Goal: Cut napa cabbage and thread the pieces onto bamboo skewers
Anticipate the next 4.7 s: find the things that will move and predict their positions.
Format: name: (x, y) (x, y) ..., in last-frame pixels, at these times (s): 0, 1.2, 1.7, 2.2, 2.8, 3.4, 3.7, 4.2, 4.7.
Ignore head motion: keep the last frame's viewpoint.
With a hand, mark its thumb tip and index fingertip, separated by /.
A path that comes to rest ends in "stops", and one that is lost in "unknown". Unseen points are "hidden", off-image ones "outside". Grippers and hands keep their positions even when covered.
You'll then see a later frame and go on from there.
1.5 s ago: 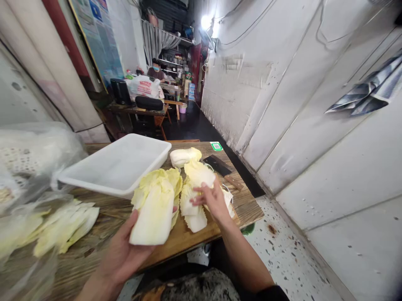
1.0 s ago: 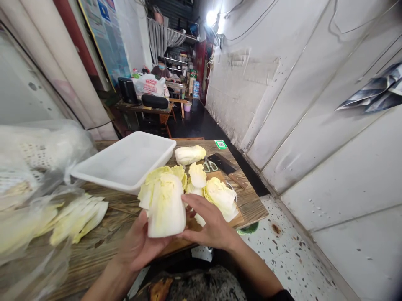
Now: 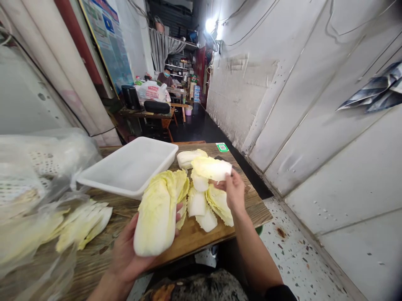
napa cabbage head: (155, 219) (157, 228) (146, 221) (158, 214) (150, 223) (160, 218) (161, 225) (152, 226) (146, 216)
left hand: (144, 217)/(163, 199) (156, 231)/(172, 202) (134, 211)/(159, 204) (147, 209)/(158, 195) (145, 212)/(164, 209) (151, 215)/(161, 198) (158, 224)/(166, 202) (148, 221)/(158, 209) (137, 211)/(157, 202)
right hand: (225, 172)/(220, 171) (191, 229)/(184, 209) (196, 189)/(198, 201) (168, 241)/(165, 207) (220, 170)/(214, 176) (160, 255)/(166, 212) (195, 214)/(187, 200) (224, 169)/(219, 174) (209, 173)/(214, 170)

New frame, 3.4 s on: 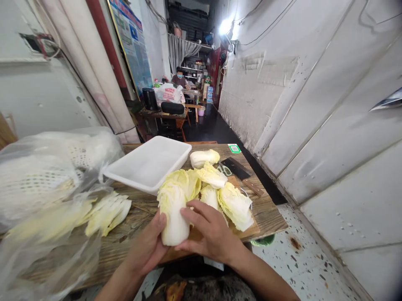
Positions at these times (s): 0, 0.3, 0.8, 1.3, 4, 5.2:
napa cabbage head: (173, 215) (174, 222) (165, 221) (160, 211) (119, 231) (119, 231)
large cabbage leaf: (236, 206) (236, 206) (236, 206) (236, 206) (233, 206) (179, 195)
left hand: (166, 212)/(175, 196) (173, 221)/(179, 200) (163, 217)/(172, 206) (154, 207)/(172, 199) (144, 167)/(137, 164) (175, 201)/(155, 179)
right hand: (175, 252)/(181, 210) (209, 216)/(202, 201) (238, 171)/(232, 176) (222, 174)/(227, 171) (237, 214)/(243, 204) (169, 238)/(172, 209)

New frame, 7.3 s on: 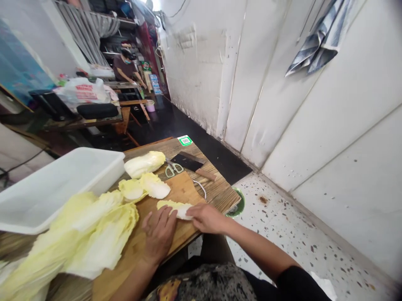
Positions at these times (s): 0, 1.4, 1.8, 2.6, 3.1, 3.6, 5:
cleaver: hidden (178, 210) (178, 208) (171, 209) (188, 191) (197, 179) (176, 204)
small cabbage leaf: (176, 209) (176, 211) (175, 211) (173, 213) (165, 226) (169, 234) (169, 234)
small cabbage leaf: (155, 186) (155, 186) (155, 186) (155, 186) (155, 186) (155, 185) (179, 208)
left hand: (175, 218)/(179, 211) (176, 229)/(182, 222) (173, 229)/(181, 221) (175, 229)/(181, 223) (167, 238)/(174, 232) (157, 194)/(161, 198) (181, 226)/(187, 221)
right hand: (193, 216)/(188, 215) (202, 222)/(210, 224) (202, 216)/(211, 216) (194, 217)/(202, 217) (208, 199)/(216, 200) (212, 193)/(219, 197) (202, 212)/(210, 212)

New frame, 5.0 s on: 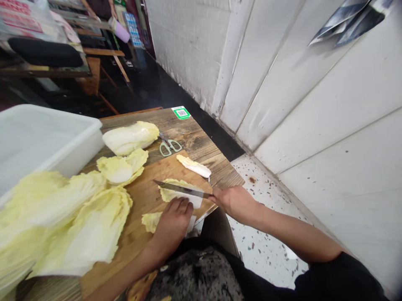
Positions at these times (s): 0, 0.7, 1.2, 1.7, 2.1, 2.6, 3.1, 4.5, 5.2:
cleaver: (179, 189) (182, 181) (185, 169) (193, 165) (186, 179) (173, 186) (168, 186) (199, 163) (176, 176)
small cabbage leaf: (181, 192) (175, 206) (181, 219) stops
small cabbage leaf: (118, 169) (118, 169) (113, 169) (147, 164) (174, 190) (173, 189) (173, 188) (177, 214) (177, 214)
small cabbage leaf: hidden hidden hidden hidden (115, 170) (115, 170) (115, 170) (172, 174) (175, 183)
left hand: (184, 211)/(191, 206) (176, 215)/(184, 209) (133, 192)/(145, 180) (147, 179)/(155, 180) (182, 202)/(186, 203) (180, 205)/(187, 199) (179, 205)/(185, 199) (171, 185)/(176, 186) (178, 198)/(183, 198)
right hand: (210, 199)/(217, 198) (208, 187)/(215, 186) (206, 179)/(213, 178) (211, 179)/(217, 181) (213, 194)/(220, 196) (204, 194)/(211, 193) (194, 193)/(202, 192) (214, 176)/(219, 179) (201, 187)/(208, 186)

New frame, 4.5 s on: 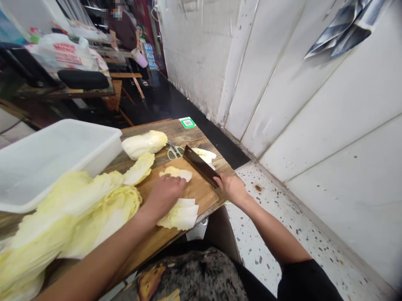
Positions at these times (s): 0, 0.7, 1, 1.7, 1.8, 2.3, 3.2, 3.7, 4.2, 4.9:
cleaver: (201, 166) (180, 176) (180, 176) (180, 174) (184, 169) (187, 168) (193, 164) (197, 159) (187, 167) (177, 175)
small cabbage leaf: (177, 174) (179, 183) (179, 184) (177, 187) (175, 188) (177, 195) (177, 195) (177, 195) (177, 195) hidden
small cabbage leaf: (139, 169) (139, 169) (139, 169) (139, 169) (139, 169) (136, 163) (166, 168) (187, 176) (180, 175) (178, 181)
left hand: (176, 184)/(180, 186) (182, 198)/(186, 198) (182, 197)/(187, 198) (181, 198)/(186, 201) (179, 200)/(185, 201) (154, 177)/(150, 176) (168, 162)/(166, 158) (182, 185)/(188, 183) (181, 189)/(182, 190) (176, 194)/(181, 194)
right hand: (215, 178)/(220, 181) (202, 186)/(209, 187) (201, 186)/(210, 187) (199, 183)/(206, 183) (202, 176)/(210, 177) (205, 178)/(212, 179) (207, 176)/(212, 178) (214, 175)/(219, 178) (208, 177)/(216, 179) (198, 182)/(207, 184)

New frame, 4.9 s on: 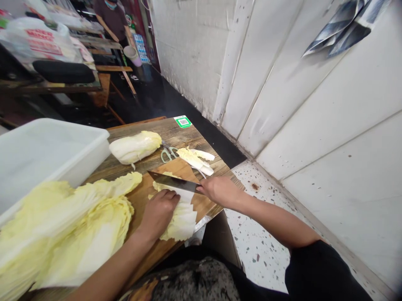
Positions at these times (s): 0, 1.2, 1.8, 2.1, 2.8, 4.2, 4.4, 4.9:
cleaver: (173, 181) (179, 171) (182, 167) (189, 165) (188, 163) (159, 177) (173, 171) (181, 166)
small cabbage leaf: (175, 191) (173, 199) (173, 199) (173, 199) (173, 199) hidden hidden hidden
small cabbage leaf: hidden hidden hidden hidden (169, 179) (167, 188) (167, 188) (167, 195)
left hand: (173, 201)/(178, 200) (146, 193)/(150, 193) (90, 194)/(93, 199) (112, 171)/(114, 168) (174, 190)/(177, 191) (170, 197)/(178, 191) (170, 196)/(177, 190) (170, 217)/(181, 205)
right hand: (197, 189)/(206, 189) (199, 179)/(207, 179) (201, 179)/(208, 180) (205, 177)/(211, 179) (205, 176)/(211, 178) (181, 181)/(189, 181) (193, 175)/(201, 175) (201, 177)/(209, 177)

